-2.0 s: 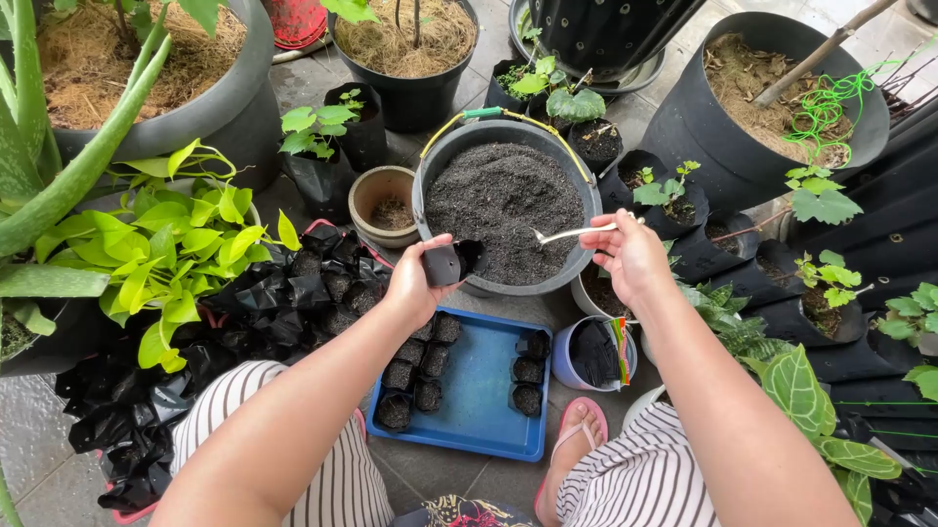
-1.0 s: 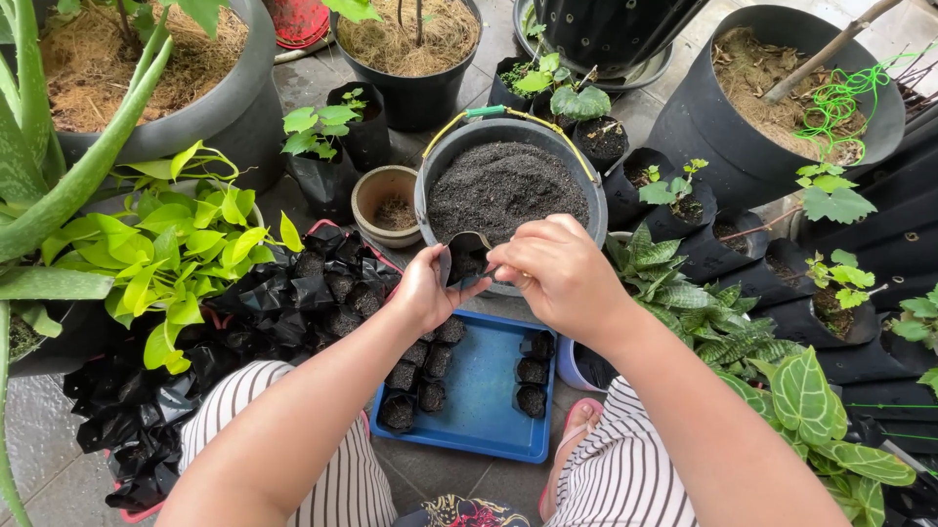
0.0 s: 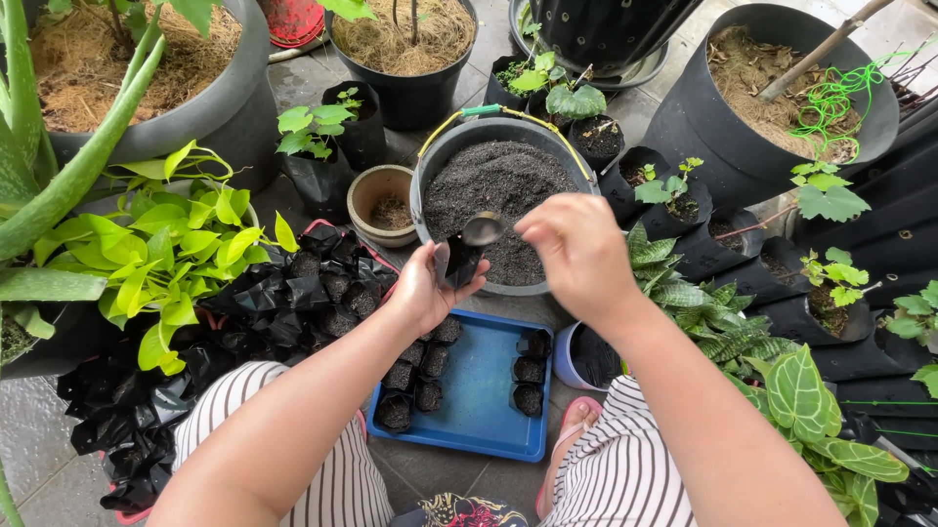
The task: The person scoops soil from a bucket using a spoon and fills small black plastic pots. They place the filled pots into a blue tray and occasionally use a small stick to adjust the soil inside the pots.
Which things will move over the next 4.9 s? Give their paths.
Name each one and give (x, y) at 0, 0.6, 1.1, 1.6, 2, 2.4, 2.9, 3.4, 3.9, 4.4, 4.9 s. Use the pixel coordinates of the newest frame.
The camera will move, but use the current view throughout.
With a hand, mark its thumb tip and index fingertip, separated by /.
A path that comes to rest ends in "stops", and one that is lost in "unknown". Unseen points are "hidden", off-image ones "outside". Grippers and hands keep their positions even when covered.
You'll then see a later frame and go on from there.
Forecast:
small black plastic seedling bag: (457, 262) (442, 253) (439, 253) (441, 254) (439, 255) (440, 256) (440, 257) (441, 259) (441, 257) (458, 270) (470, 267)
gold metal spoon: (498, 228) (527, 221) (537, 252) (553, 261) (573, 265) (576, 262) (578, 261) (578, 258) (568, 233) (547, 240) (493, 254)
left hand: (433, 242)/(458, 246) (417, 236)/(437, 235) (416, 237)/(436, 233) (419, 238)/(443, 231) (417, 241)/(441, 232) (418, 240)/(443, 232) (420, 242)/(444, 233) (419, 243)/(444, 234) (415, 244)/(442, 234) (436, 251)/(459, 242) (449, 248)/(479, 240)
right hand: (527, 229)/(522, 229) (543, 221)/(533, 223) (541, 250)/(526, 254) (584, 253)/(561, 252) (603, 259)/(584, 258) (608, 257)/(589, 256) (615, 254)/(594, 254) (614, 249)/(593, 250) (612, 211)/(586, 220) (582, 205)/(560, 221) (502, 243)/(498, 251)

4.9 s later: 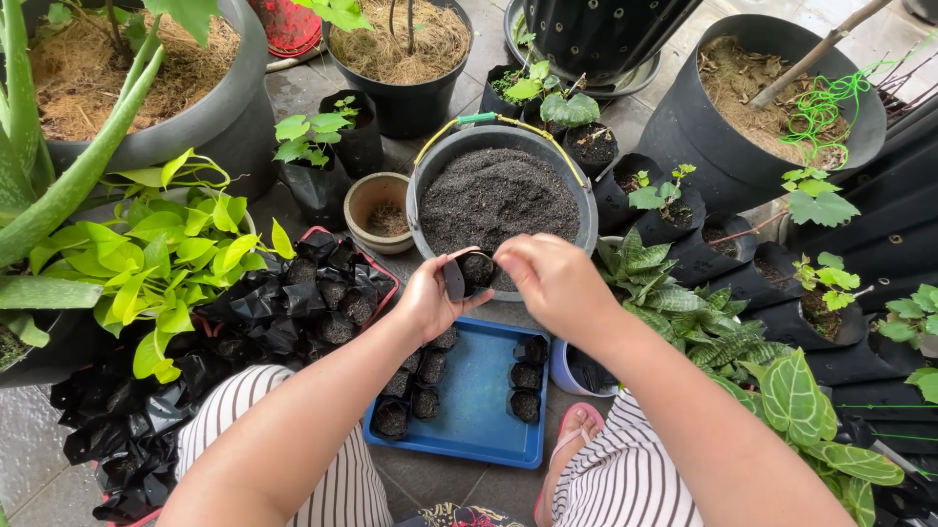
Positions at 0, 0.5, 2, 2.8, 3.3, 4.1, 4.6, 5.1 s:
small black plastic seedling bag: (467, 274) (468, 278) (437, 256) (431, 260) (433, 266) (451, 266) (468, 260) (459, 276)
gold metal spoon: (491, 261) (494, 275) (521, 258) (567, 272) (572, 275) (557, 234) (495, 247) (506, 271)
left hand: (447, 255)/(477, 247) (449, 253)/(483, 249) (407, 240)/(438, 226) (399, 243)/(429, 229) (403, 250)/(433, 235) (427, 249)/(453, 236) (441, 246)/(462, 244) (438, 254)/(466, 258)
right hand: (500, 250)/(496, 258) (503, 270)/(500, 269) (523, 253)/(517, 261) (607, 268)/(590, 266) (612, 265)/(593, 266) (607, 202)/(579, 218) (503, 236)/(497, 248) (516, 299)/(510, 294)

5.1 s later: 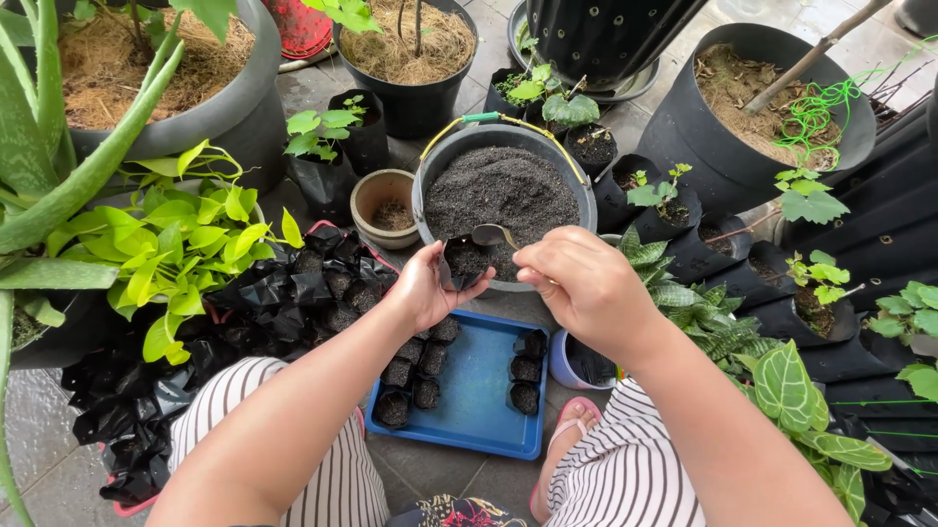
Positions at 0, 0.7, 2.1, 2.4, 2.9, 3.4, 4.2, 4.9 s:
small black plastic seedling bag: (463, 262) (471, 340) (439, 346) (446, 357) (452, 376) stops
gold metal spoon: (511, 243) hidden (490, 301) (487, 367) (466, 389) (467, 383) (475, 378) (470, 358)
left hand: (443, 241)/(471, 245) (453, 311)/(481, 306) (416, 326)/(442, 330) (418, 330)/(449, 336) (429, 348)/(456, 349) (438, 333)/(465, 339) (442, 333)/(459, 334) (437, 336)/(460, 328)
right hand: (520, 268)/(514, 265) (474, 363)/(457, 326) (507, 326)/(490, 307) (510, 393)/(488, 382) (482, 417)/(458, 416) (451, 444)/(449, 424) (504, 409)/(479, 410) (484, 389)/(480, 375)

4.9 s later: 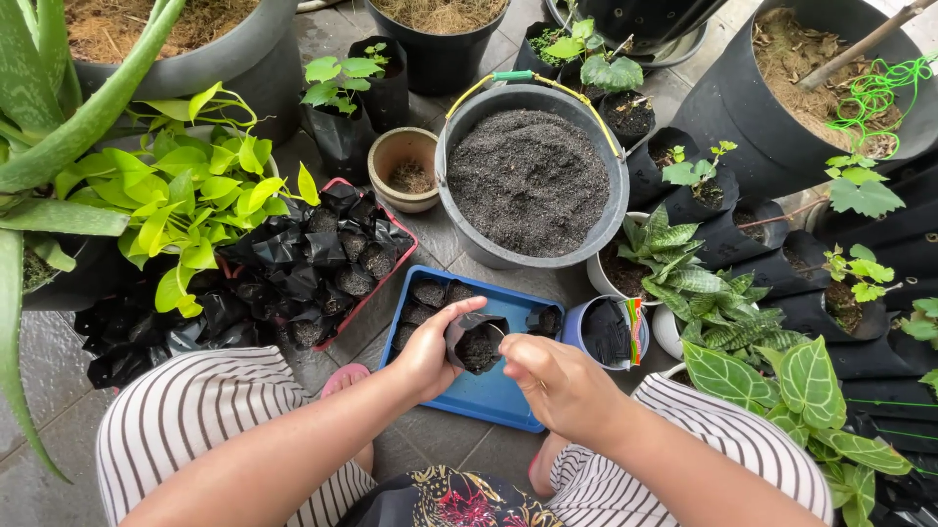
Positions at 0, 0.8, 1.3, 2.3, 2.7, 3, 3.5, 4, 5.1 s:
gold metal spoon: (501, 335) (508, 352) (505, 332) (522, 311) (535, 331) (531, 324) (504, 320) (522, 320) (503, 326)
left hand: (461, 307)/(484, 300) (466, 312)/(495, 315) (461, 297)/(496, 302) (456, 294)/(486, 288) (456, 296)/(484, 288) (465, 307)/(493, 301) (460, 307)/(491, 306) (468, 305)/(501, 307) (471, 308)/(502, 313)
right hand: (514, 368)/(512, 354) (525, 384)/(500, 378) (515, 375)/(494, 368) (524, 341)/(514, 323) (547, 302)/(559, 277) (521, 311)/(533, 291) (519, 346)/(505, 329) (564, 301)/(575, 267) (530, 300)/(528, 277)

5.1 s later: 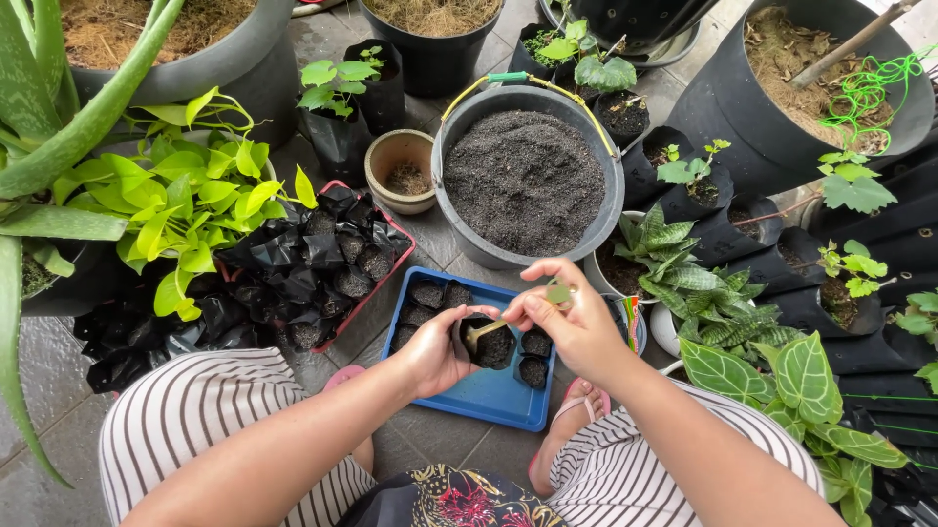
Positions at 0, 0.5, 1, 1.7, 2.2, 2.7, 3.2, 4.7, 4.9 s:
small black plastic seedling bag: (485, 343) (484, 336) (472, 325) (475, 327) (477, 330) (473, 338) (476, 337) (465, 324) (470, 338)
gold metal spoon: (498, 325) (509, 314) (500, 331) (476, 350) (477, 345) (488, 334) (502, 324) (516, 323) (502, 317)
left hand: (468, 308)/(498, 313) (464, 309)/(491, 309) (456, 301)/(482, 298) (456, 303)/(483, 301) (460, 309)/(487, 303) (459, 316)/(490, 310) (456, 313)/(485, 305) (442, 304)/(469, 302) (454, 314)/(480, 328)
right hand: (524, 299)/(523, 277) (545, 285)/(545, 268) (497, 396)/(497, 377) (474, 414)/(468, 396) (465, 407)/(461, 392) (492, 382)/(477, 367) (512, 332)/(504, 322) (526, 323)/(536, 315) (523, 335)/(510, 324)

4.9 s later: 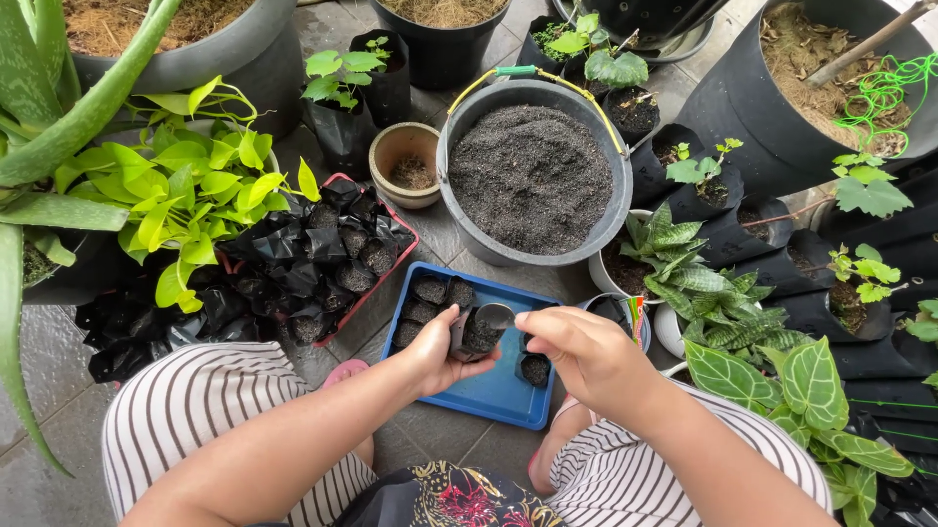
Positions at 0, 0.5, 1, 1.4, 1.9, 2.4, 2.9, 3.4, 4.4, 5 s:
small black plastic seedling bag: (473, 335) (482, 337) (480, 329) (480, 329) (475, 322) (476, 318) (474, 316) (478, 317) stops
gold metal spoon: (507, 316) (499, 346) (532, 335) (521, 337) (505, 320) (508, 317) (501, 316) (514, 307) (505, 305) (496, 333)
left hand: (458, 310)/(484, 325) (468, 316)/(497, 335) (454, 296)/(479, 294) (458, 297)/(486, 292) (455, 299)/(483, 299) (459, 297)/(486, 298) (454, 290)/(482, 286) (450, 290)/(482, 285) (456, 294)/(486, 303) (460, 301)/(478, 314)
right hand: (529, 335)/(515, 324) (543, 495)/(497, 376) (550, 308)/(569, 299) (522, 323)/(541, 324) (515, 349)/(517, 336) (508, 351)/(495, 365) (497, 357)/(491, 363) (531, 306)/(536, 311) (517, 323)/(510, 315) (520, 367)/(509, 363)

